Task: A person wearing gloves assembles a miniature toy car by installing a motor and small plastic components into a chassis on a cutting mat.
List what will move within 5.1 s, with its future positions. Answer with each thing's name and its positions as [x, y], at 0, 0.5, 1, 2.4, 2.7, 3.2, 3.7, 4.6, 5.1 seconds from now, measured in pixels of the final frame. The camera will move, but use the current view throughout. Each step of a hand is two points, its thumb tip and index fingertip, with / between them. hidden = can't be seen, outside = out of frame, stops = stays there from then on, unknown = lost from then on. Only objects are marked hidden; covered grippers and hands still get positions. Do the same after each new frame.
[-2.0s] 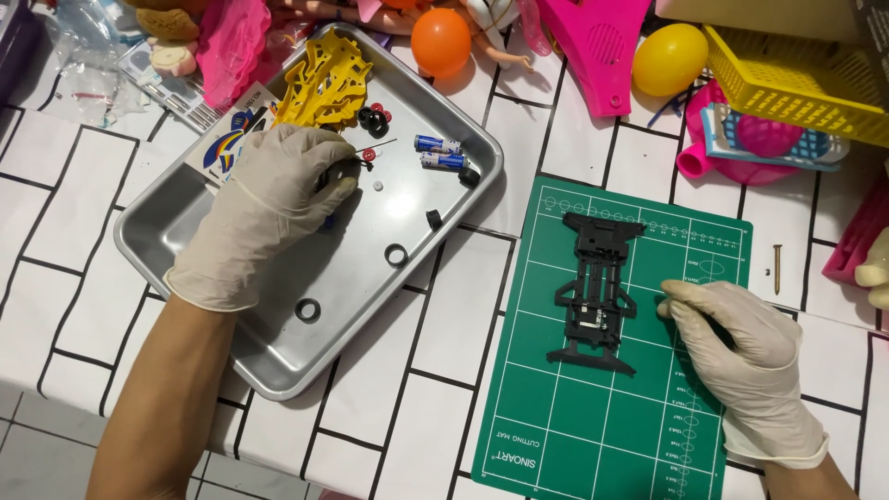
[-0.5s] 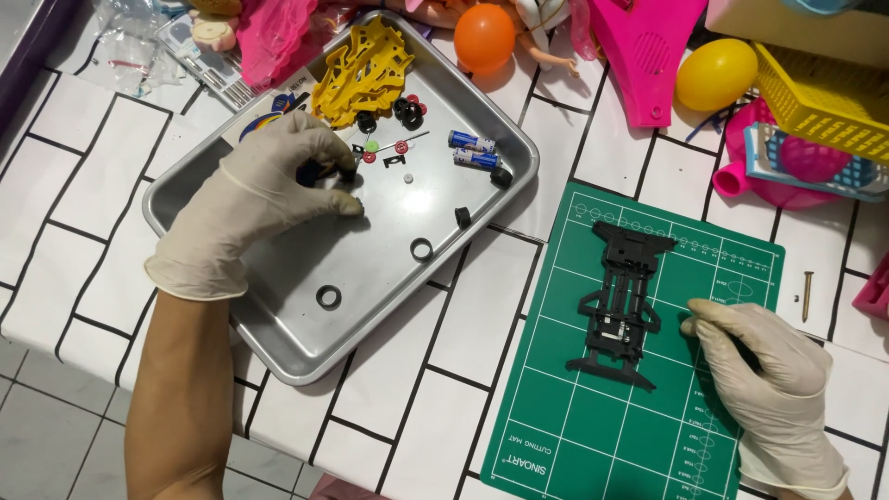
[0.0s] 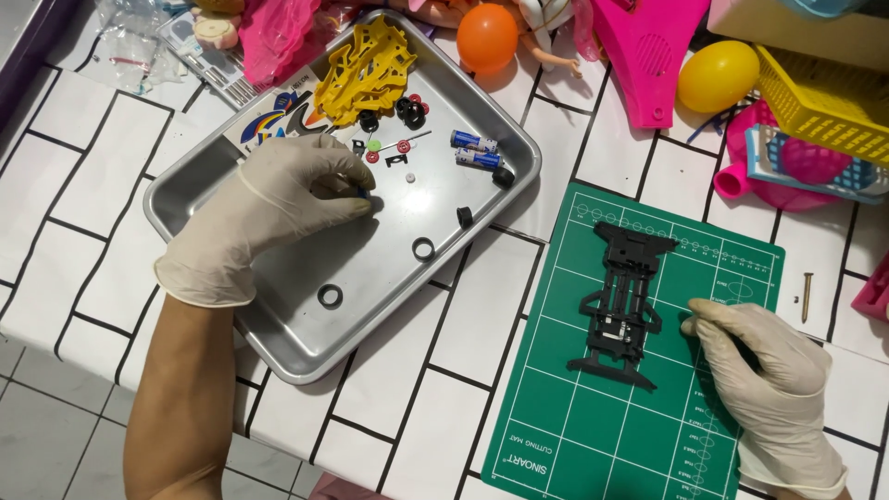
small silver motor with blue end cap: [362, 198] [404, 222] [459, 254] [614, 342] [626, 372] [630, 385] [636, 401] [627, 406] [638, 417]
tiny white pinion gear: [410, 178] hidden hidden [630, 378] [627, 383] [628, 396] [632, 408] [621, 409] [631, 424]
left hand: [370, 210]/[368, 194] [410, 186]/[405, 180] [524, 266]/[537, 256] [621, 362]/[623, 330] [631, 398]/[635, 357] [635, 416]/[644, 370] [638, 426]/[653, 389] [627, 428]/[642, 388] [633, 438]/[653, 406]
right hand: [696, 318]/[695, 304] [698, 320]/[694, 305] [714, 326]/[717, 311] [645, 395]/[659, 387] [640, 406]/[652, 389] [641, 419]/[650, 397] [641, 430]/[654, 413] [630, 427]/[640, 412] [643, 450]/[652, 432]

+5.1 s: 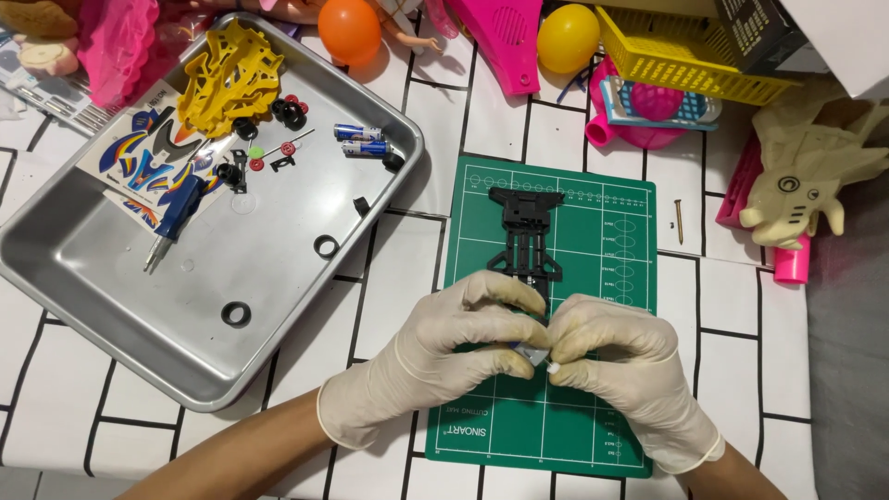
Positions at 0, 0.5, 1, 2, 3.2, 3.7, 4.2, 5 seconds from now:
small silver motor with blue end cap: [532, 351] [533, 328] [537, 349] [545, 373] [545, 371] [544, 370] [543, 369] [542, 350]
tiny white pinion gear: [553, 367] [549, 356] [539, 381] [542, 405] [539, 403] [540, 401] [539, 398] [542, 378]
left hand: [530, 371]/[542, 338] [528, 351]/[535, 305] [536, 368]/[543, 288] [545, 388]/[554, 313] [545, 387]/[551, 317] [543, 386]/[550, 314] [543, 386]/[549, 314] [543, 352]/[551, 302]
right hand: [546, 381]/[551, 363] [539, 362]/[553, 350] [523, 375]/[548, 317] [526, 394]/[544, 347] [522, 393]/[537, 347] [521, 390]/[539, 350] [521, 391]/[538, 349] [525, 389]/[528, 332]

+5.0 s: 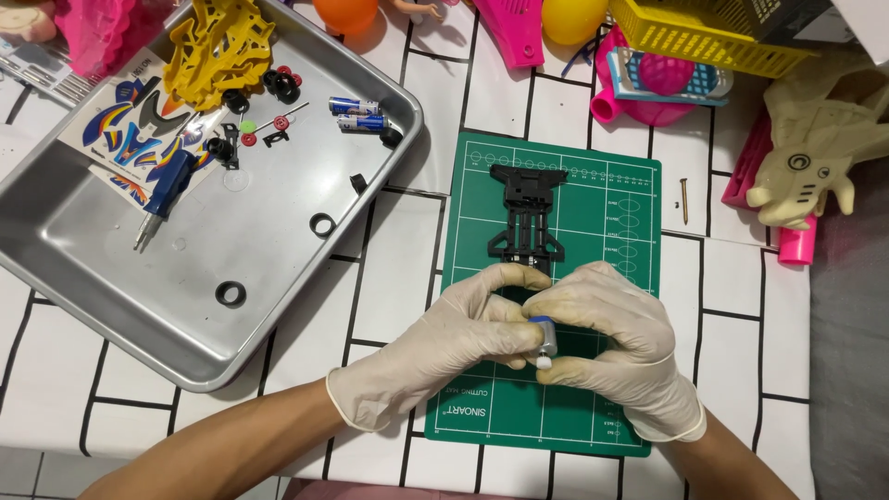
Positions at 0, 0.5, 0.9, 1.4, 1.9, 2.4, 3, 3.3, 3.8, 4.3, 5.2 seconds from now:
small silver motor with blue end cap: [543, 335] [545, 337] [542, 333] [543, 314] [540, 322] [551, 322] stops
left hand: [545, 336]/[553, 286] [542, 328]/[552, 290] [540, 332]/[545, 275] [536, 340]/[544, 272] [536, 351]/[536, 291] [539, 339]/[546, 308] [538, 340]/[539, 307] [541, 341]/[536, 309] [539, 342]/[534, 313] [539, 339]/[534, 313] [542, 344]/[536, 305]
right hand: [525, 373]/[529, 316] [532, 367]/[528, 321] [540, 376]/[539, 305] [549, 338]/[555, 292] [540, 358]/[560, 311] [542, 341]/[562, 314] [542, 340]/[556, 299] [544, 337]/[554, 301] [543, 339]/[551, 305] [542, 337]/[550, 303] [546, 331]/[551, 300]

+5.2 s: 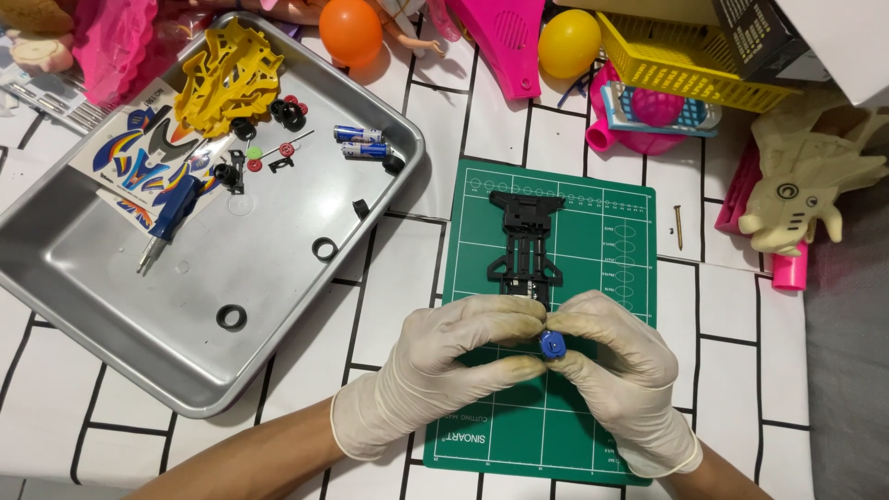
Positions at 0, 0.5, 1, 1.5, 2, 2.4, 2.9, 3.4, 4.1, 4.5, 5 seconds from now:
small silver motor with blue end cap: [551, 344] [549, 341] [579, 284] [527, 287] [525, 288] [525, 288] [526, 289] [526, 291] [520, 291] [521, 294] [531, 291]
left hand: [543, 368]/[537, 329] [541, 357]/[537, 328] [500, 287]/[493, 281] [502, 288]/[512, 258] [515, 335]/[518, 278] [507, 310]/[519, 280] [512, 309]/[521, 284] [512, 304]/[517, 290] [509, 303]/[517, 295] [511, 303]/[518, 294] [511, 312]/[526, 276]
right hand: [547, 355]/[551, 323] [547, 353]/[548, 324] [580, 301]/[591, 282] [538, 292]/[542, 290] [530, 293]/[533, 291] [527, 294]/[530, 292] [531, 295]/[529, 291] [528, 287]/[528, 297] [524, 293]/[527, 301] [518, 293]/[521, 307] [562, 283]/[554, 284]

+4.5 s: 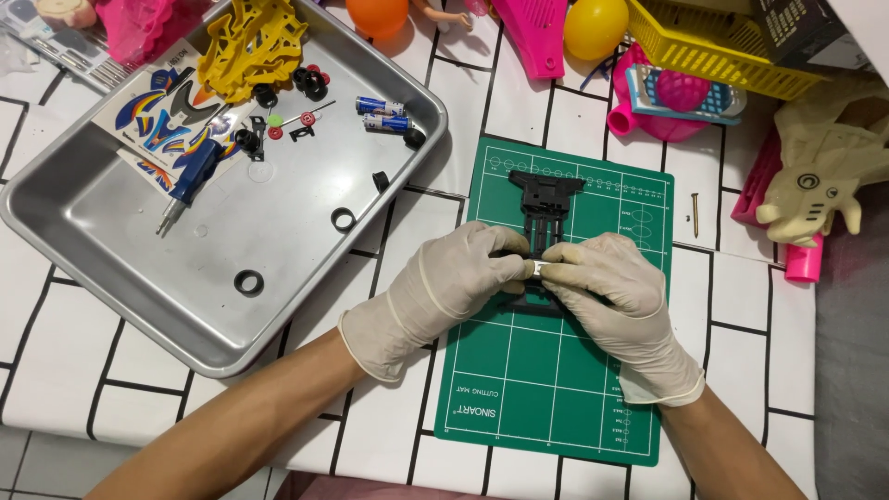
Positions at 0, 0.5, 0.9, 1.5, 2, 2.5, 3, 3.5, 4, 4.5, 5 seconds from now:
left hand: [526, 279]/[532, 271] [525, 288]/[542, 252] [524, 287]/[547, 261] [528, 285]/[547, 266] [524, 283]/[542, 268] [525, 287]/[543, 255] [525, 292]/[531, 247] stops
right hand: [536, 266]/[539, 280] [579, 260]/[572, 260] [584, 268]/[557, 268] [581, 266]/[554, 268] [572, 262]/[547, 275] [581, 267]/[552, 270] [565, 285]/[535, 274] [533, 284]/[532, 284] [531, 284]/[531, 282] [536, 280]/[530, 286] [559, 264]/[556, 255]

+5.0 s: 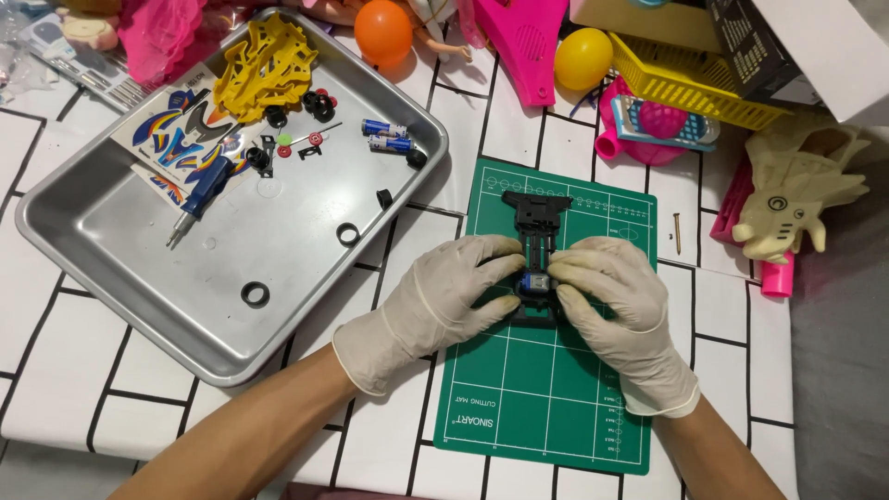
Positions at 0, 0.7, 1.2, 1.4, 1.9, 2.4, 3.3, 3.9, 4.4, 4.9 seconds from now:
left hand: [516, 299]/[524, 262] [515, 295]/[527, 256] [514, 295]/[525, 256] [514, 295]/[525, 256] [515, 295]/[525, 257] [513, 294]/[533, 270] [514, 286]/[530, 270] [269, 130]/[277, 111] [280, 156]/[279, 118] [279, 125]/[260, 140]
right hand: [554, 279]/[552, 271] [553, 292]/[535, 293] [555, 288]/[533, 287] [556, 289]/[533, 290] [590, 255]/[579, 253] [580, 259]/[575, 262] [574, 262]/[570, 262] [581, 267]/[569, 264] stops

